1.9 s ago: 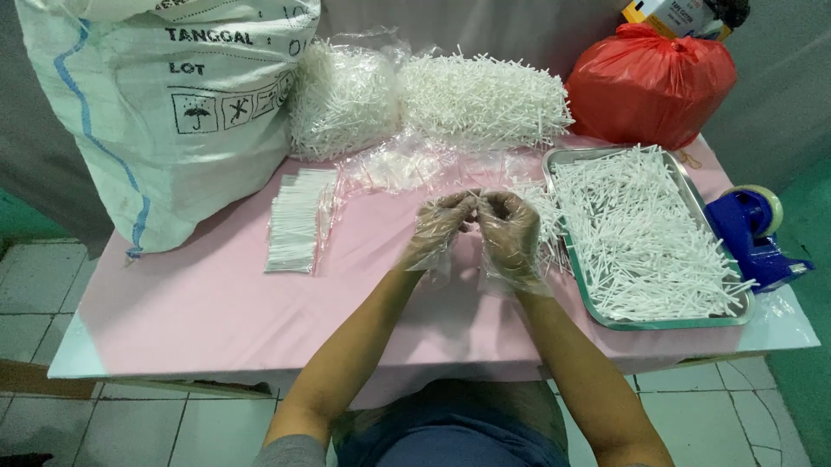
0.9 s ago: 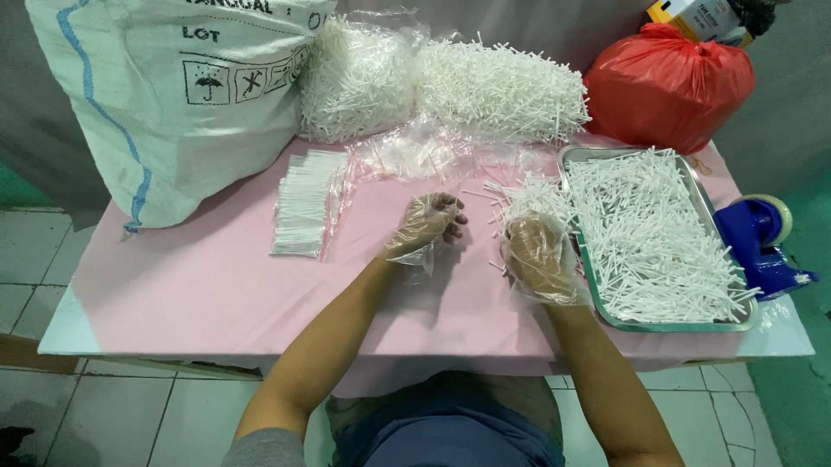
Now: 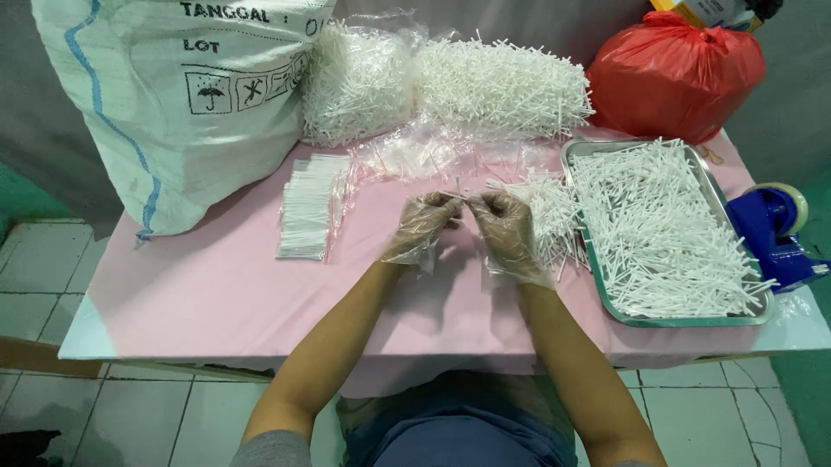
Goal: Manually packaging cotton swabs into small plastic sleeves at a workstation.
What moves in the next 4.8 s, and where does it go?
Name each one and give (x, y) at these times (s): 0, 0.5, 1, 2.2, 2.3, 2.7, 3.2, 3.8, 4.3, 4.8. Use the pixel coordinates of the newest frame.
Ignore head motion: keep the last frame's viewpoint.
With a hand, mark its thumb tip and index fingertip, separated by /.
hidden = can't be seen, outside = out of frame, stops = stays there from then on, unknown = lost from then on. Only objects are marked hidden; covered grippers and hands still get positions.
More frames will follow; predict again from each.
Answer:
left hand: (457, 202)/(456, 200) (461, 205)/(460, 207) (467, 209)/(461, 204) (435, 204)/(426, 200) (447, 192)/(447, 205) (471, 202)/(466, 199) (464, 206)/(463, 206) (458, 202)/(465, 207) (464, 203)/(467, 205) (466, 205)/(458, 204)
right hand: (469, 196)/(473, 198) (471, 212)/(473, 222) (456, 219)/(454, 224) (492, 232)/(504, 212) (490, 233)/(502, 209) (471, 209)/(465, 222) (461, 212)/(464, 221) (528, 201)/(533, 201) (508, 204)/(506, 200) (462, 205)/(463, 198)

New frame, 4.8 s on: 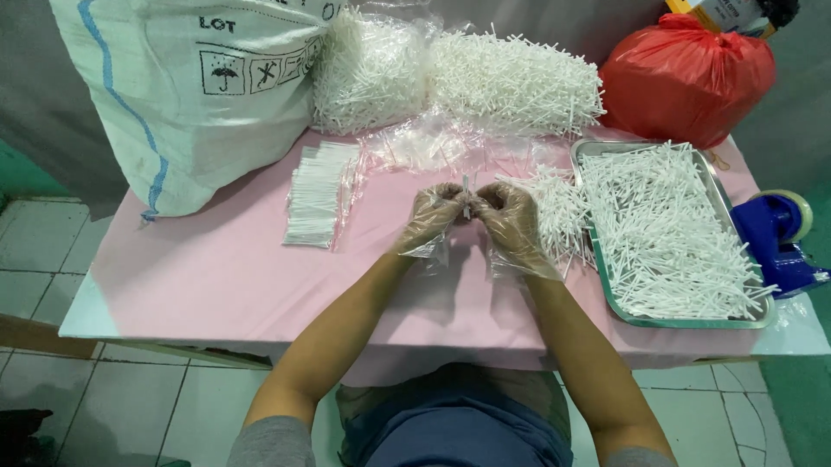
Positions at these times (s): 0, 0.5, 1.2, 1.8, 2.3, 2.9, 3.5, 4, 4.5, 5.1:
small bunch of white cotton swabs: (466, 196) (471, 196) (469, 194) (466, 197) (467, 197) (457, 203) (429, 211) (432, 220) stops
left hand: (473, 197)/(465, 197) (473, 198)/(464, 197) (468, 196)/(469, 201) (483, 204)/(473, 202) (476, 198)/(468, 196) (468, 207)/(457, 200) (415, 187)/(402, 188) (405, 183)/(396, 192) (392, 199)/(411, 191) (403, 186)/(414, 193)
right hand: (473, 196)/(473, 189) (465, 204)/(461, 200) (523, 224)/(527, 196) (501, 195)/(508, 189) (475, 206)/(477, 205) (456, 213)/(459, 216) (449, 218)/(448, 222) (449, 220)/(448, 215) (490, 219)/(485, 199) (524, 216)/(522, 197)

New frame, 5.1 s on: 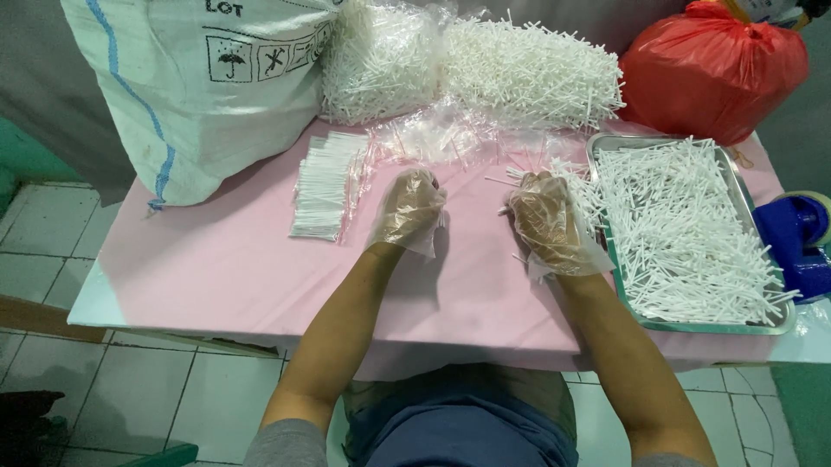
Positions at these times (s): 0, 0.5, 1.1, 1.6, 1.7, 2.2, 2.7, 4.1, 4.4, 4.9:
small bunch of white cotton swabs: hidden hidden (490, 195) (484, 199) (484, 200) (476, 197) (472, 185) (471, 190) (479, 195) (481, 196)
left hand: (413, 178)/(425, 186) (450, 187)/(444, 190) (491, 203)/(491, 199) (484, 204)/(481, 206) (484, 204)/(482, 206) (478, 203)/(473, 205) (476, 172)/(472, 182) (479, 178)/(480, 180) (485, 182)/(485, 185) (479, 185)/(478, 188)
right hand: (537, 212)/(536, 192) (518, 186)/(519, 180) (491, 183)/(497, 181) (516, 172)/(516, 172) (524, 167)/(523, 164) (490, 199)/(484, 210) (480, 206)/(478, 215) (518, 216)/(522, 211) (525, 204)/(533, 204) (486, 205)/(492, 201)

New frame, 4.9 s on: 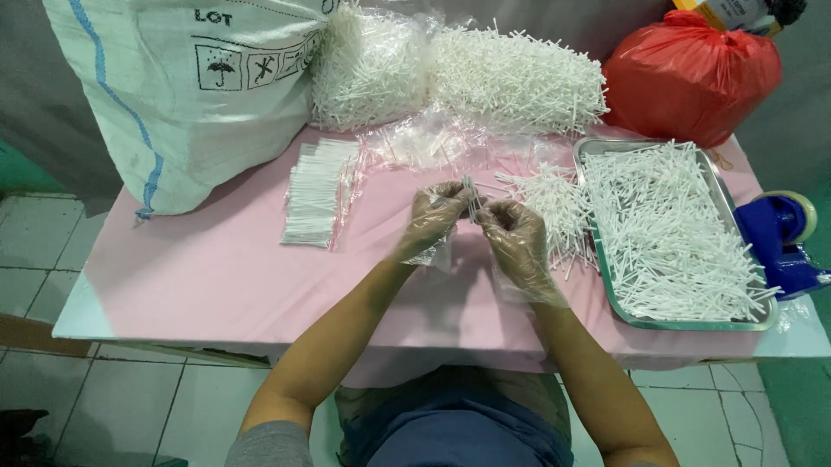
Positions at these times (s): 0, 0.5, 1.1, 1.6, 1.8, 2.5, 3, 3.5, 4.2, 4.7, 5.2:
small bunch of white cotton swabs: (473, 200) (480, 200) (474, 198) (477, 202) (482, 209) (485, 213) (484, 209) (447, 192) (435, 210) hidden hidden
left hand: (471, 189)/(470, 192) (487, 195)/(485, 195) (479, 195)/(480, 192) (492, 197)/(491, 194) (497, 202)/(492, 198) (497, 206)/(486, 196) (499, 204)/(491, 202) (403, 167)/(423, 168) (389, 168)/(377, 159) (436, 185)/(423, 181) (456, 194)/(451, 193)
right hand: (478, 208)/(483, 204) (475, 216)/(473, 214) (514, 262)/(515, 262) (509, 231)/(510, 232) (508, 209)/(506, 206) (497, 197)/(493, 202) (484, 196)/(485, 194) (459, 173)/(459, 175) (448, 198)/(453, 187) (474, 197)/(478, 181) (487, 222)/(496, 173)

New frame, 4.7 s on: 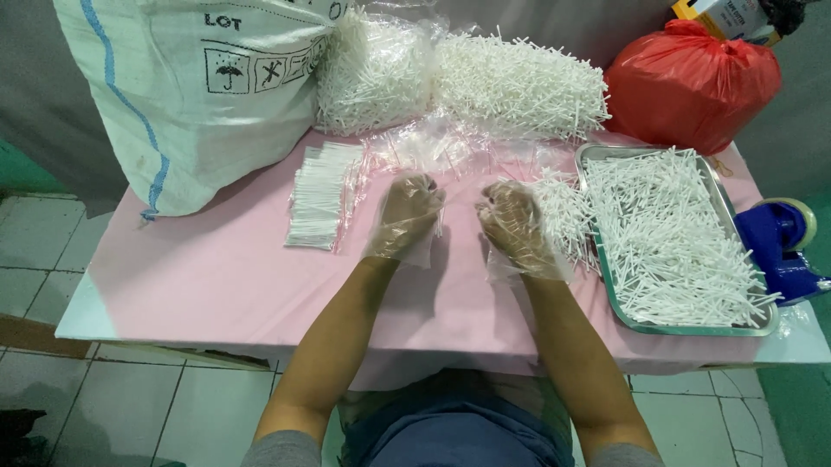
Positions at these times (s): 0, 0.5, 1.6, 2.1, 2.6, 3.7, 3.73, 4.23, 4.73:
small bunch of white cotton swabs: hidden hidden hidden (494, 202) hidden (470, 190) (468, 191) (468, 188) (473, 196)
left hand: (438, 192)/(426, 189) (458, 201)/(453, 200) (492, 216)/(492, 206) (482, 215)/(484, 215) (478, 211)/(477, 212) (477, 194)/(474, 196) stops
right hand: (477, 205)/(480, 188) (490, 229)/(499, 181) (519, 180)/(521, 176) (507, 190)/(505, 198) (506, 183)/(502, 183) (501, 197)/(497, 195) (512, 193)/(510, 190) (507, 199)/(508, 195) (505, 192)/(506, 184)

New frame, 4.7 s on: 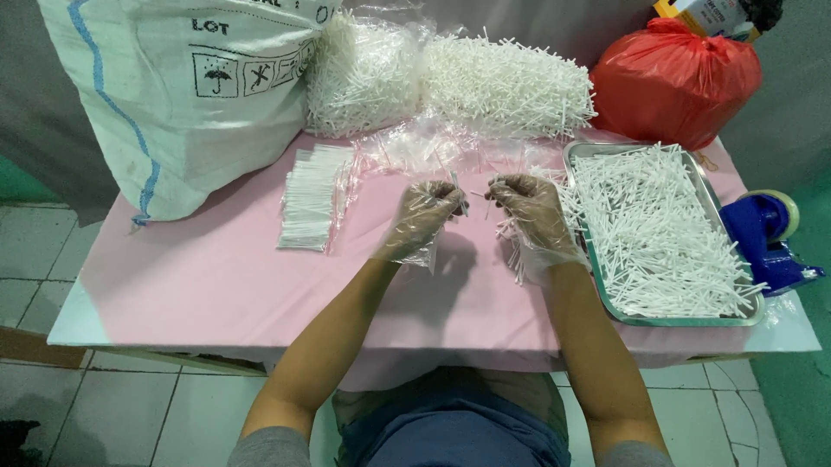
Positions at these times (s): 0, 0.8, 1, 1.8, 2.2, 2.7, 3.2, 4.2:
left hand: (463, 189)/(463, 196) (491, 197)/(471, 202) (465, 197)/(463, 204) (427, 189)/(451, 192) (472, 194)/(465, 194) (473, 190)/(466, 187) (472, 203)/(470, 202) (469, 205)/(464, 215)
right hand: (491, 189)/(492, 181) (486, 189)/(494, 183) (530, 196)/(523, 196) (481, 213)/(472, 205) (469, 200)/(467, 201) (470, 209)/(467, 208) (468, 210)/(467, 208) (505, 211)/(510, 206)

